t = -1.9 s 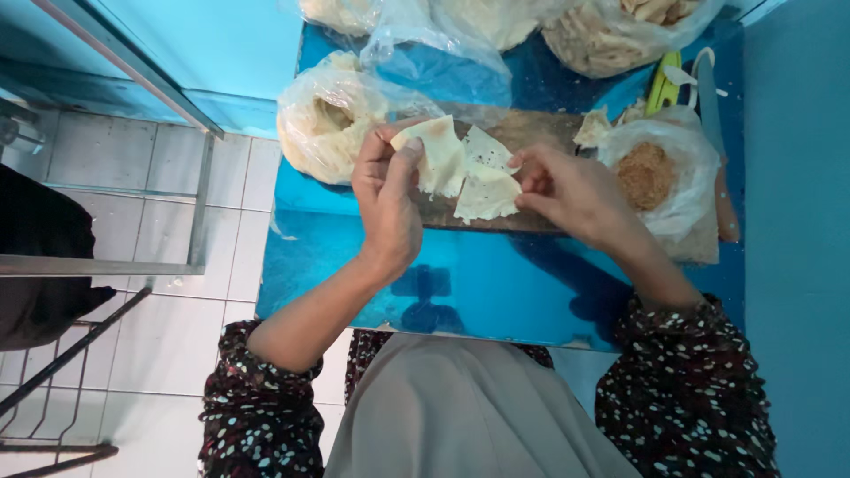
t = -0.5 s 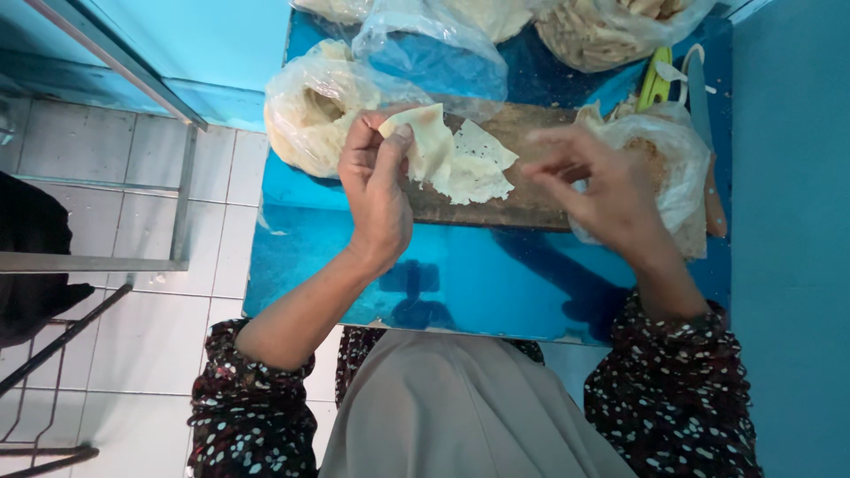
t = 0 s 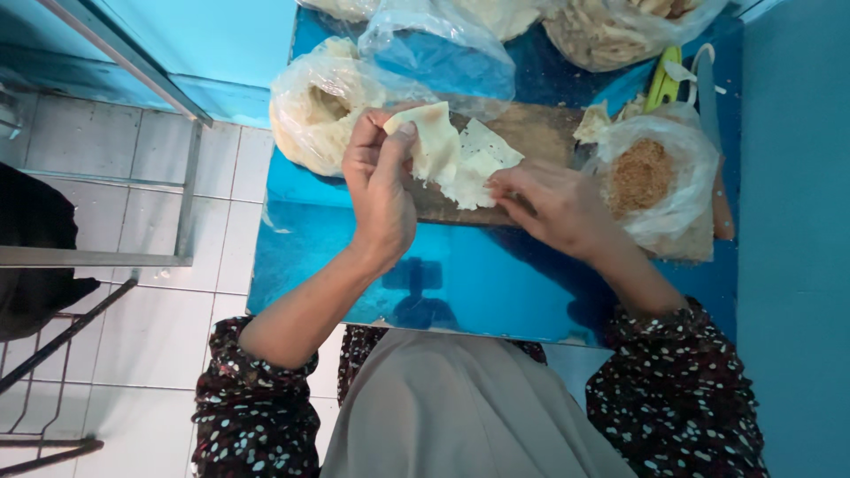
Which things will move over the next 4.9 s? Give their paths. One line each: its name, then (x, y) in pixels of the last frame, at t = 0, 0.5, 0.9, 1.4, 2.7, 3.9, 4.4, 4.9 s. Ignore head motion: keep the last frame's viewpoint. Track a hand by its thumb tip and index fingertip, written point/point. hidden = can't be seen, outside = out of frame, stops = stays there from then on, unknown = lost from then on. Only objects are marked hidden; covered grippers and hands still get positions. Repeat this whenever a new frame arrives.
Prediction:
perforated pale wrapper piece: (487, 143) (487, 143) (487, 143) (487, 143) (487, 143) (487, 143) (468, 142) (478, 140)
pale wrapper piece: (475, 183) (476, 182) (497, 209) (398, 262) (375, 293) (467, 198) stops
pale wrapper piece: (430, 139) (393, 167) (419, 270) (426, 288) (398, 220) (413, 244) (419, 244) (423, 246)
left hand: (407, 129)/(405, 127) (351, 163)/(357, 154) (393, 258)/(397, 254) (370, 278)/(389, 254) (413, 241)/(390, 226) (399, 234)/(396, 224) (403, 237)/(403, 226) (408, 237)/(407, 228)
right hand: (499, 201)/(496, 186) (507, 195)/(516, 164) (523, 203)/(527, 150) (432, 233)/(393, 188) (437, 284)/(424, 292) (518, 171)/(523, 138) (480, 164)/(470, 123) (489, 120)/(479, 88)

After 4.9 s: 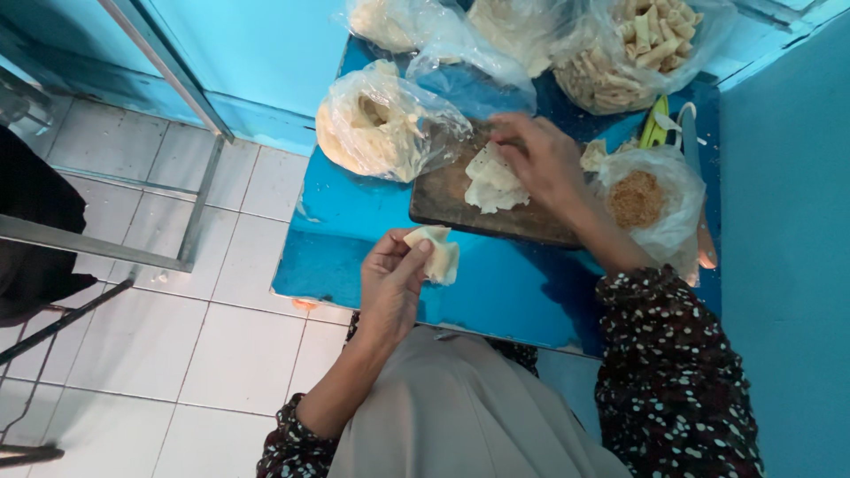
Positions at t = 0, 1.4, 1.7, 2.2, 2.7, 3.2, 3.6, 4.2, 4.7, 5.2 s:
pale wrapper piece: (436, 254) (440, 253) (447, 237) (467, 236) (487, 237) (470, 238) (465, 250) (500, 234) (495, 206) (497, 206)
left hand: (423, 243)/(422, 236) (421, 241)/(425, 237) (425, 238)/(438, 223) (467, 250)/(460, 236) (454, 245)/(462, 233) (444, 256)/(444, 246) (441, 259)/(441, 251) (476, 235)/(478, 204) (469, 207)/(473, 191) (468, 210)/(486, 174)
right hand: (502, 148)/(497, 119) (510, 181)/(518, 137) (480, 239)/(488, 197) (478, 237)/(482, 204) (511, 230)/(519, 192) (490, 237)/(493, 188) (492, 253)/(489, 186) (525, 235)/(529, 217) (511, 218)/(516, 201) (509, 211)/(513, 183)

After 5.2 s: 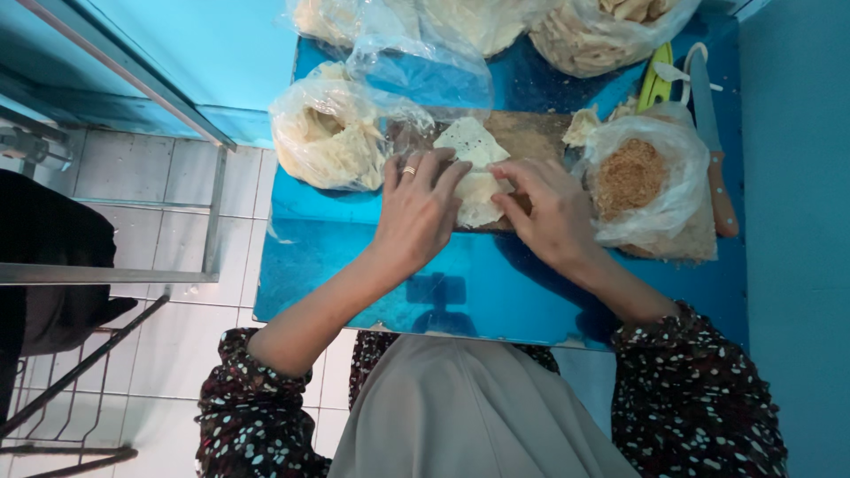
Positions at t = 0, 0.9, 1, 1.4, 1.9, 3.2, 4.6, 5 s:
left hand: (454, 203)/(466, 163) (451, 210)/(462, 194) (450, 209)/(461, 194) (457, 201)/(463, 185) (466, 211)/(473, 195) (475, 203)/(487, 182) (470, 188)/(465, 184) (469, 192)/(469, 181)
right hand: (496, 199)/(496, 170) (491, 194)/(488, 162) (498, 184)/(495, 153) (508, 216)/(497, 199) (538, 175)/(506, 151) (426, 161)/(392, 180) (522, 174)/(503, 149) (506, 158)/(470, 134)

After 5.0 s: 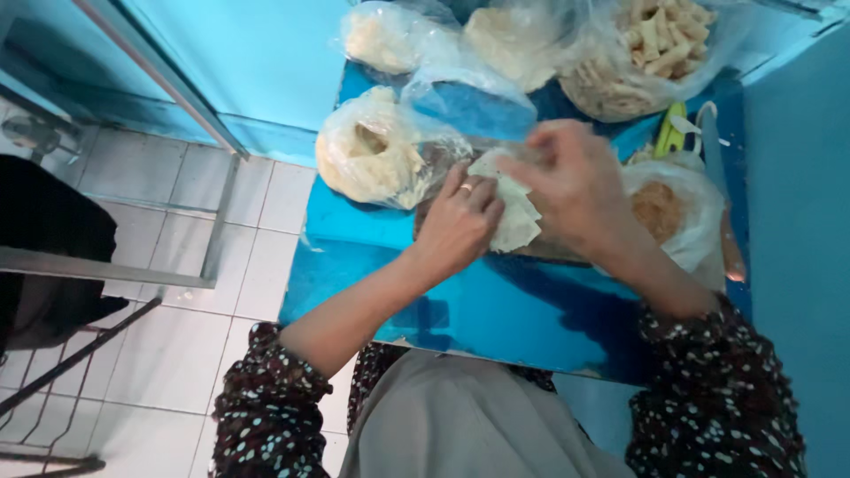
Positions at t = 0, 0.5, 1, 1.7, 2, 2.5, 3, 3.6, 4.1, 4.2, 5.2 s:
left hand: (488, 218)/(490, 208) (498, 215)/(510, 193) (488, 218)/(489, 206) (485, 219)/(488, 206) (487, 216)/(489, 202) (487, 216)/(488, 209) (485, 217)/(487, 205) (493, 210)/(490, 202) (492, 208)/(487, 202) (488, 212)/(480, 211) (493, 226)/(494, 215)
right hand: (532, 189)/(500, 164) (440, 177)/(436, 174) (576, 160)/(555, 170) (574, 191)/(525, 174) (535, 202)/(500, 181) (552, 171)/(505, 148) (540, 161)/(527, 136) (564, 153)/(554, 115) (563, 234)/(524, 219) (565, 247)/(524, 227) (413, 119)/(367, 107)

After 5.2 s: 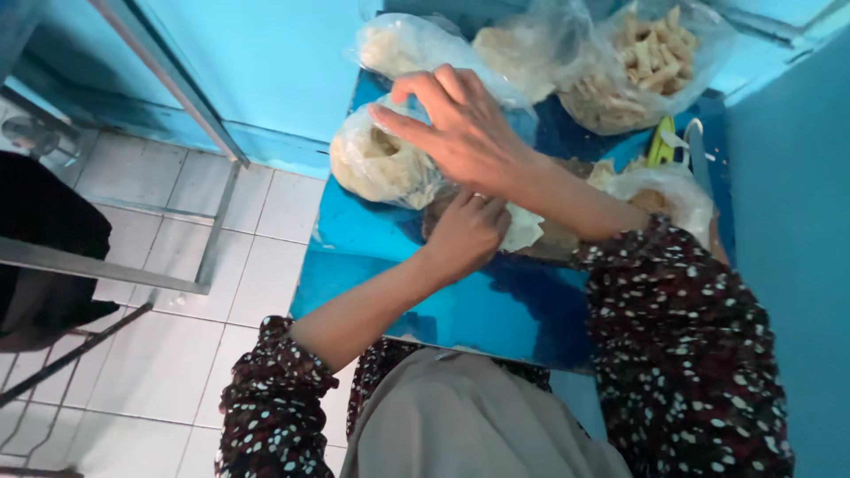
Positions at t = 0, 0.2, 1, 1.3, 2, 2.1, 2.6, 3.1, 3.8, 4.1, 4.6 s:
left hand: (494, 232)/(494, 221) (501, 233)/(500, 222) (490, 224)/(501, 192) (490, 216)/(486, 209) (456, 231)/(446, 217) (462, 235)/(451, 227) (477, 232)/(468, 210) (475, 231)/(468, 217) (478, 231)/(474, 229) (478, 224)/(475, 217) (472, 225)/(483, 209)
right hand: (424, 125)/(381, 111) (377, 128)/(347, 95) (391, 132)/(380, 108) (634, 217)/(651, 180) (629, 213)/(640, 199) (628, 210)/(652, 191) (500, 227)/(513, 204) (524, 237)/(519, 217) (621, 216)/(629, 200) (519, 227)/(520, 209) (546, 231)/(555, 223)

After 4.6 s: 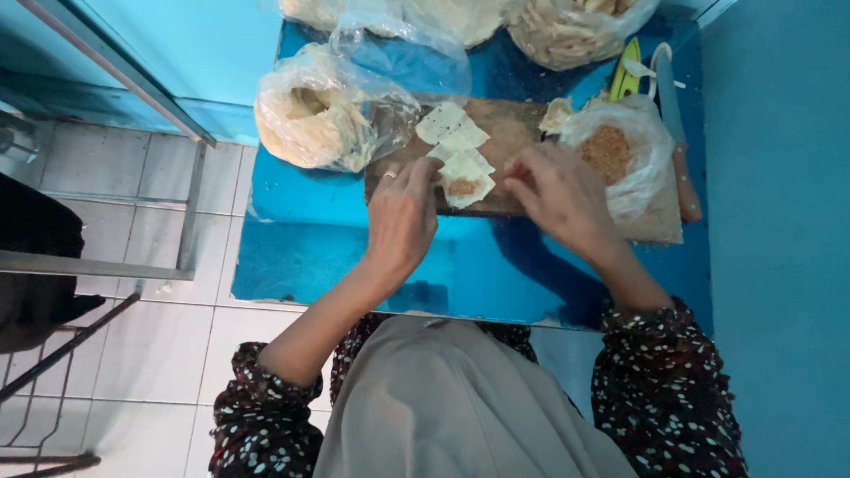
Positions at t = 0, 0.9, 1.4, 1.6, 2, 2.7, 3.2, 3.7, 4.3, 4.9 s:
left hand: (428, 184)/(437, 166) (449, 188)/(456, 169) (458, 189)/(457, 175) (455, 188)/(456, 178) (453, 192)/(449, 189) (451, 185)/(449, 174) (447, 191)/(442, 190) (451, 179)/(444, 178) (452, 182)/(449, 173) (452, 171)/(450, 156)
right hand: (508, 183)/(516, 174) (482, 188)/(498, 159) (490, 185)/(510, 149) (485, 185)/(507, 148) (479, 190)/(497, 163) (465, 187)/(472, 161) (464, 199)/(475, 177) (469, 191)/(472, 179) (473, 170)/(479, 155) (467, 162)/(475, 143)

